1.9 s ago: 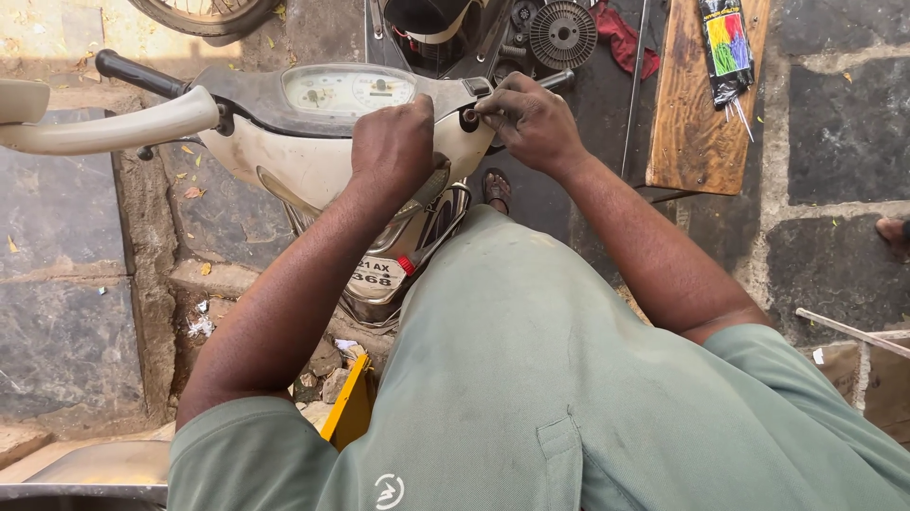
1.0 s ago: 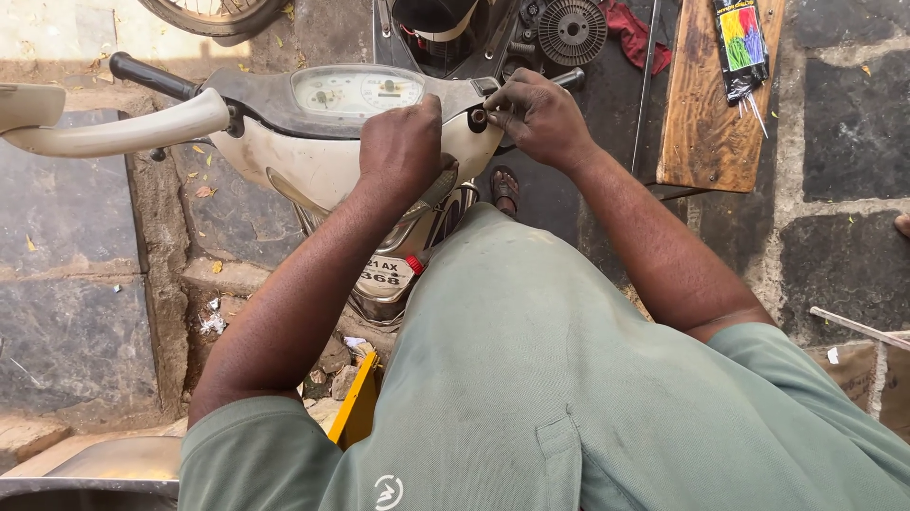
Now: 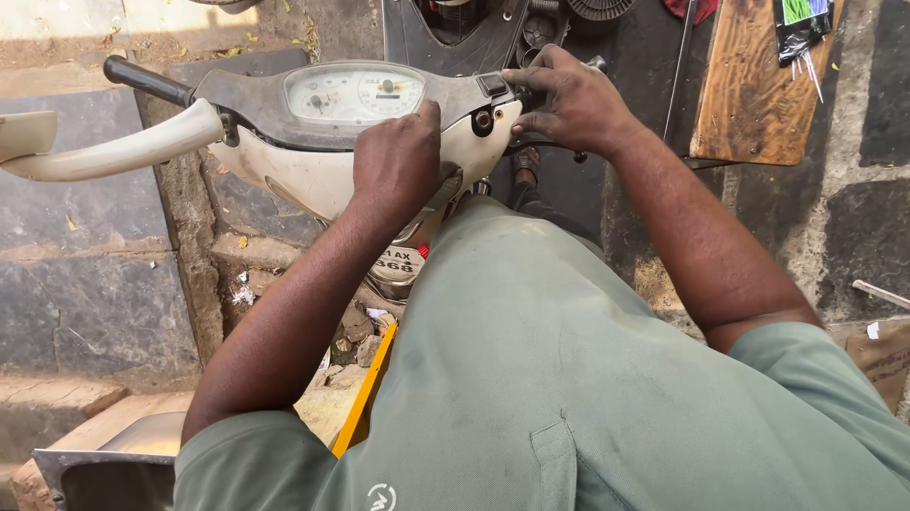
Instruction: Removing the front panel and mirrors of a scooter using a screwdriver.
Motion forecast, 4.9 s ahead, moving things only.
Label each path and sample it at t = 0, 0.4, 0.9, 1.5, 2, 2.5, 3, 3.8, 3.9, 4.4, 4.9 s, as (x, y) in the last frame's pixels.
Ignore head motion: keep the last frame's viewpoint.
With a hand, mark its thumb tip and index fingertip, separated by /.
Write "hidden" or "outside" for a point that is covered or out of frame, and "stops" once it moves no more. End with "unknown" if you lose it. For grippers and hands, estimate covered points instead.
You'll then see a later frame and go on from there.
scooter handlebar with white front panel and speedometer: (341, 146) (344, 143) (344, 144) (347, 152) (365, 154) (354, 147) (349, 144) (359, 153) (358, 152) (363, 153) (370, 143)
green-handled screwdriver: hidden hidden hidden hidden hidden hidden hidden (411, 8) (394, 7) (385, 26) (403, 12)
left hand: (448, 166)/(425, 129) (462, 159)/(428, 121) (456, 109)/(427, 132) (424, 108)/(407, 143) (325, 222)/(366, 220) (326, 196)/(320, 205) (324, 188)/(304, 195) (384, 199)/(333, 230) (393, 198)/(358, 240) (341, 198)/(334, 230) (292, 172)/(304, 176)
right hand: (514, 131)/(507, 72) (512, 130)/(506, 78) (516, 133)/(508, 80) (379, 96)/(388, 53) (355, 111)/(371, 58) (338, 104)/(361, 60) (336, 104)/(362, 71) (295, 145)/(322, 95) (295, 156)/(321, 96) (311, 177)/(312, 87) (305, 164)/(298, 75)

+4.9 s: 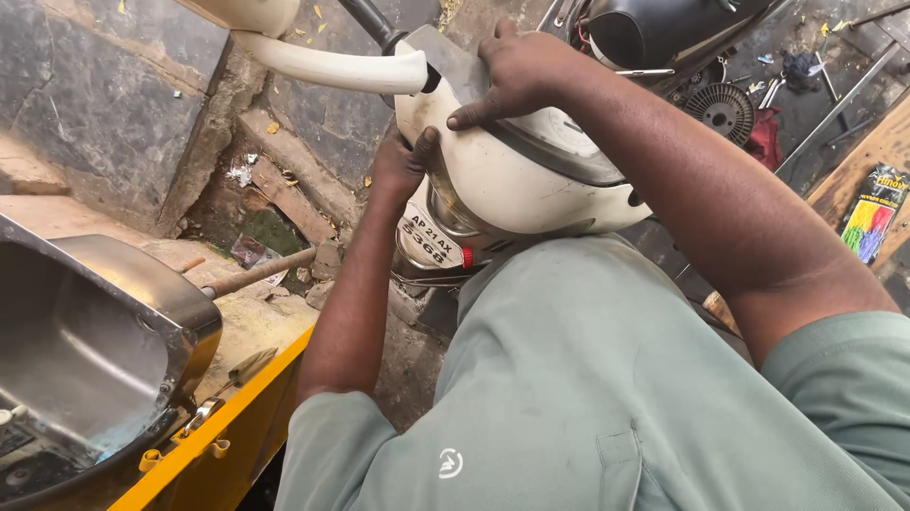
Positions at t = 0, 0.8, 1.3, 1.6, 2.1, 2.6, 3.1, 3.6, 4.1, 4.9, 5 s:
green-handled screwdriver: (628, 72) (717, 174) (766, 230) (764, 224) (762, 229) (758, 242) (753, 257) (748, 274) hidden hidden hidden
left hand: (439, 131)/(429, 134) (559, 183)/(561, 150) (596, 198)/(566, 174) (598, 194)/(569, 176) (602, 207)/(577, 179) stops
right hand: (461, 135)/(495, 55) (542, 134)/(573, 72) (651, 215)/(679, 172) (660, 209)/(676, 172) (650, 211)/(674, 176) (684, 189)/(686, 168) (654, 203)/(663, 194) (652, 208)/(662, 201) (651, 207)/(663, 198) (644, 207)/(652, 201) (643, 206)/(653, 203)

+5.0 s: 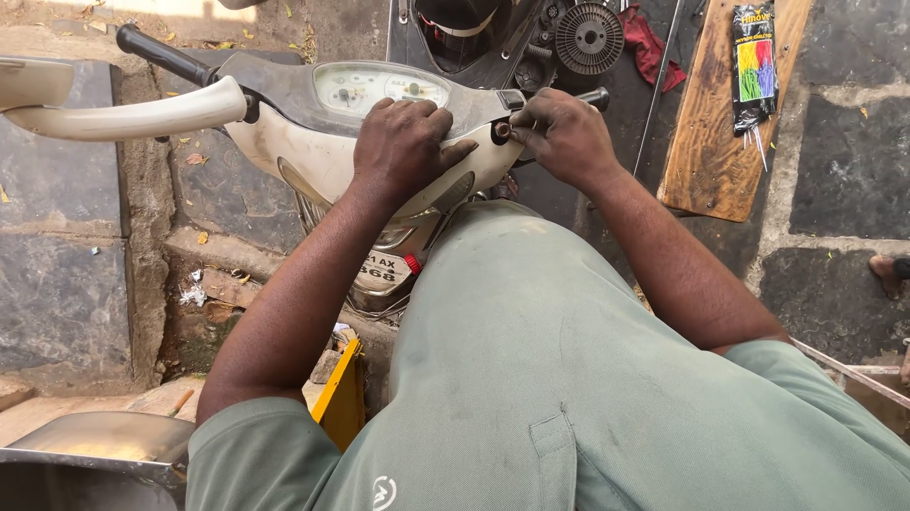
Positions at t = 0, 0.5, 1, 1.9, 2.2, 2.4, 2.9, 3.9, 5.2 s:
right hand: (511, 134)/(518, 128) (518, 131)/(524, 126) (515, 131)/(519, 121) (511, 134)/(517, 125) (511, 134)/(513, 126) (510, 137)/(514, 121) (508, 137)/(518, 129) (508, 138)/(517, 126) (588, 112)/(594, 112)

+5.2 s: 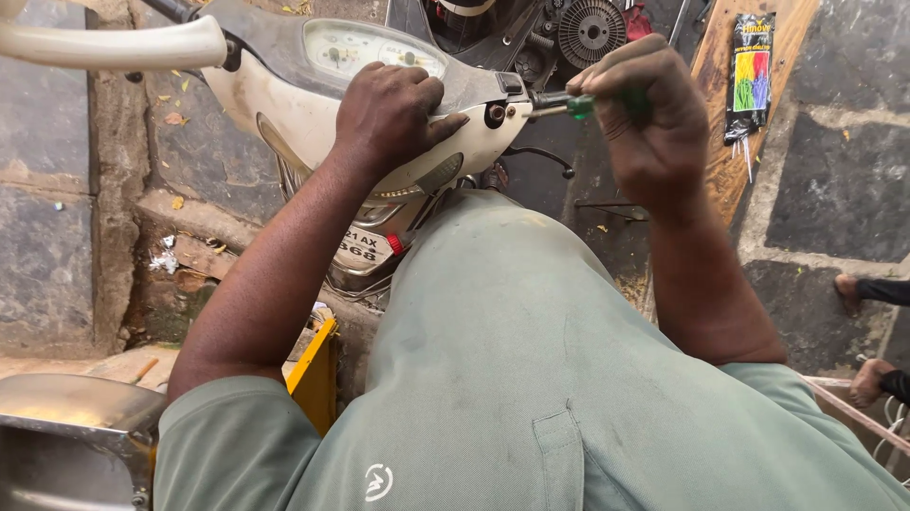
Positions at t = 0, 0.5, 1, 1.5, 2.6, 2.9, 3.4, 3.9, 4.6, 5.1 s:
green-handled screwdriver: (580, 105) (545, 110) (527, 114) (543, 109) (545, 107) (530, 117) (537, 113) (539, 112) (530, 107) (545, 107)
right hand: (593, 89)/(600, 89) (550, 94)/(557, 107) (526, 120)/(525, 109) (534, 105)/(549, 78) (541, 104)/(553, 73) (545, 108)/(552, 74) (548, 100)/(560, 64) (550, 99)/(559, 72) (541, 90)/(548, 72) (540, 89)/(554, 82)

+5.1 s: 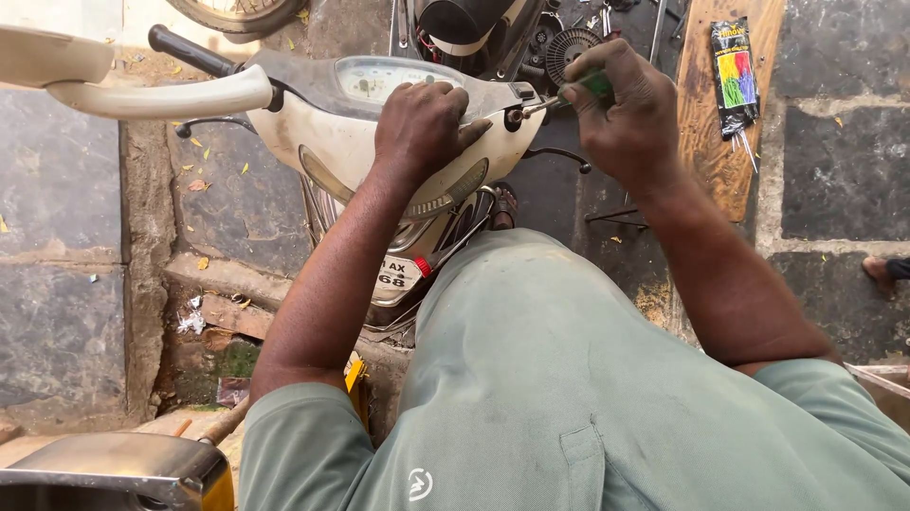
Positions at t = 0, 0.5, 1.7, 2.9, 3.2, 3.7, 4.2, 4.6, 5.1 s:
scooter handlebar with white front panel and speedometer: (381, 121) (383, 119) (423, 124) (423, 124) (423, 124) (423, 124) (423, 124) (423, 124) (395, 135)
green-handled screwdriver: (572, 94) (572, 92) (564, 84) (498, 403) (403, 472) (354, 433) (375, 311) (378, 239) (321, 233)
small metal screws: hidden hidden hidden (446, 436) (381, 489) (316, 482) hidden hidden hidden
left hand: (486, 126)/(453, 117) (485, 124)/(450, 121) (293, 371)/(291, 382) (375, 487)/(408, 387) outside/(348, 438) (215, 507)/(301, 407) (282, 307)/(330, 302) (226, 169)/(193, 127) (230, 101)/(245, 34)
right hand: (565, 80)/(578, 69) (567, 76)/(587, 64) (573, 79)/(582, 59) (491, 426)/(470, 420) (389, 503)/(375, 492) (329, 451)/(330, 447) (341, 318)/(338, 306) (350, 229)/(362, 223) (300, 219)/(315, 211)

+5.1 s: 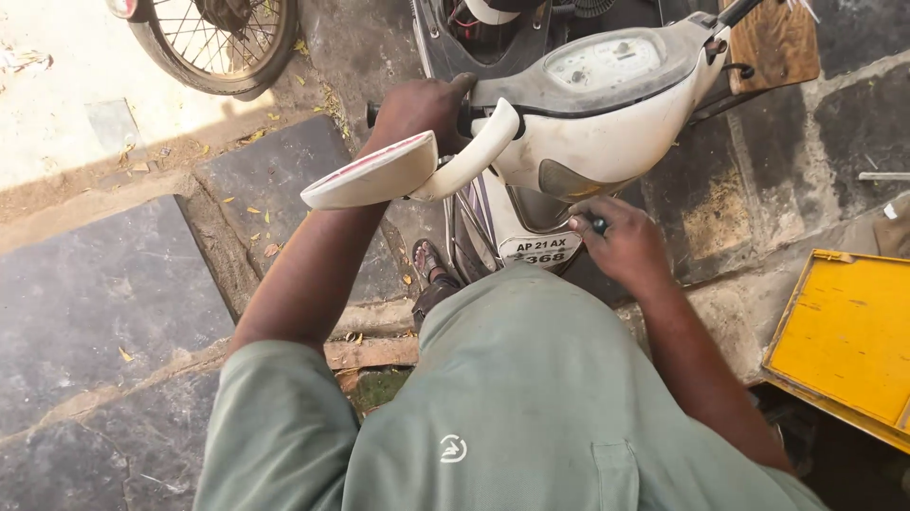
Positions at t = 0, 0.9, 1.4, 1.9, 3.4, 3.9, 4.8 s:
scooter handlebar with white front panel and speedometer: (609, 114) (585, 110) (578, 134) (581, 135) (576, 144) (587, 118) (601, 111)
green-handled screwdriver: (597, 227) (515, 182) (521, 206) (529, 211) (614, 164) (501, 97) (560, 98)
left hand: (462, 142)/(465, 73) (464, 131)/(456, 69) (466, 144)/(462, 74) (484, 139)/(464, 82) (475, 136)/(458, 88) stops
right hand: (570, 223)/(576, 210) (491, 171)/(496, 172) (501, 184)/(514, 182) (507, 197)/(513, 192) (638, 94)/(641, 113) (479, 96)/(482, 86) (491, 129)/(498, 117)

